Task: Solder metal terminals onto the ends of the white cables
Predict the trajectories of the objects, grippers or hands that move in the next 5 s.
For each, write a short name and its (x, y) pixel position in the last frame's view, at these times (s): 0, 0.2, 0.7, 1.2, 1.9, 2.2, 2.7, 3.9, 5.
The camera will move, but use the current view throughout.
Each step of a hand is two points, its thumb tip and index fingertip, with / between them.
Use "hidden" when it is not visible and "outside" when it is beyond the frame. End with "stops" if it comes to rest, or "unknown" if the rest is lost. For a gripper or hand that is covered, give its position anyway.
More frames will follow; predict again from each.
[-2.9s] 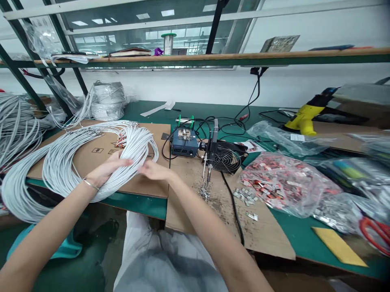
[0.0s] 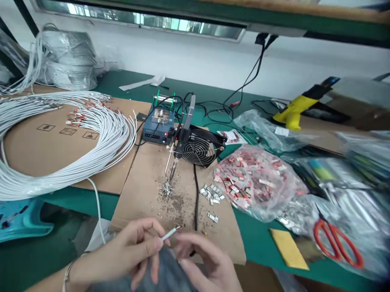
white cable: (99, 215) (97, 221) (100, 213) (96, 208) (108, 231) (110, 224) (114, 217) stops
metal terminal with orange insert: hidden hidden hidden hidden (183, 190) (173, 183) stops
left hand: (165, 239)/(163, 248) (162, 247)/(158, 256) (160, 228)/(152, 235) (160, 225)/(156, 234) (163, 184)/(161, 189) (165, 182)/(164, 186) (166, 183)/(169, 188) stops

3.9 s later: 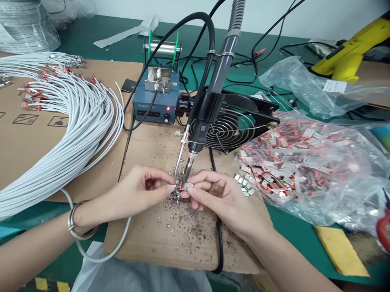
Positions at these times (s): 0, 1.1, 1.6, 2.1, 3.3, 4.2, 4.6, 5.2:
white cable: (99, 260) (97, 261) (98, 263) (98, 265) (97, 266) (97, 268) stops

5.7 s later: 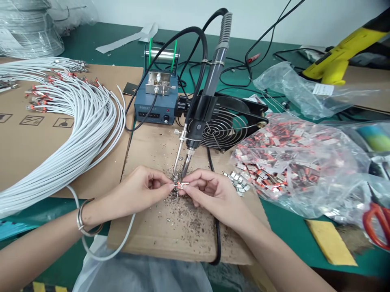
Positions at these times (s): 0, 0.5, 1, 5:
white cable: (104, 259) (102, 259) (102, 266) (83, 246)
left hand: (175, 186)/(174, 193) (176, 186)/(176, 193) (176, 190)/(173, 199) (168, 262)/(177, 267)

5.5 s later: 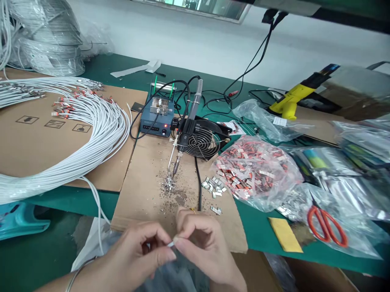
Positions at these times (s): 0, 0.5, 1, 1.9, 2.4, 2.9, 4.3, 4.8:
white cable: (101, 235) (94, 242) (100, 239) (96, 244) (99, 222) (95, 215) (121, 223) (122, 222)
metal terminal with orange insert: hidden hidden hidden hidden hidden (234, 171) (176, 177) (177, 177)
left hand: (175, 255)/(169, 257) (162, 243)/(169, 241) (163, 231)/(165, 246) (163, 250)/(155, 278) (147, 226)/(144, 239) (147, 213)/(147, 220) (170, 179)/(172, 182) (170, 177)/(170, 183)
right hand: (175, 240)/(183, 246) (173, 238)/(174, 242) (183, 229)/(182, 241) (162, 258)/(167, 262) (244, 180)/(239, 177) (238, 175)/(238, 179) (175, 177)/(173, 177) (177, 177)/(174, 176)

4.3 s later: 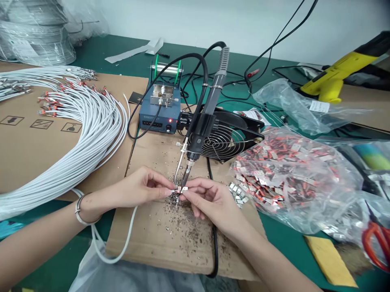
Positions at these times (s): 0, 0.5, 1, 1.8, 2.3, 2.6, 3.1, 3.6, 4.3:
right hand: (182, 192)/(180, 188) (186, 192)/(181, 187) (186, 192)/(182, 187) (184, 191)/(181, 187) (186, 193)/(183, 189) (185, 191)/(183, 189) (179, 197)/(182, 190) (185, 193)/(181, 188) (178, 199)/(181, 192)

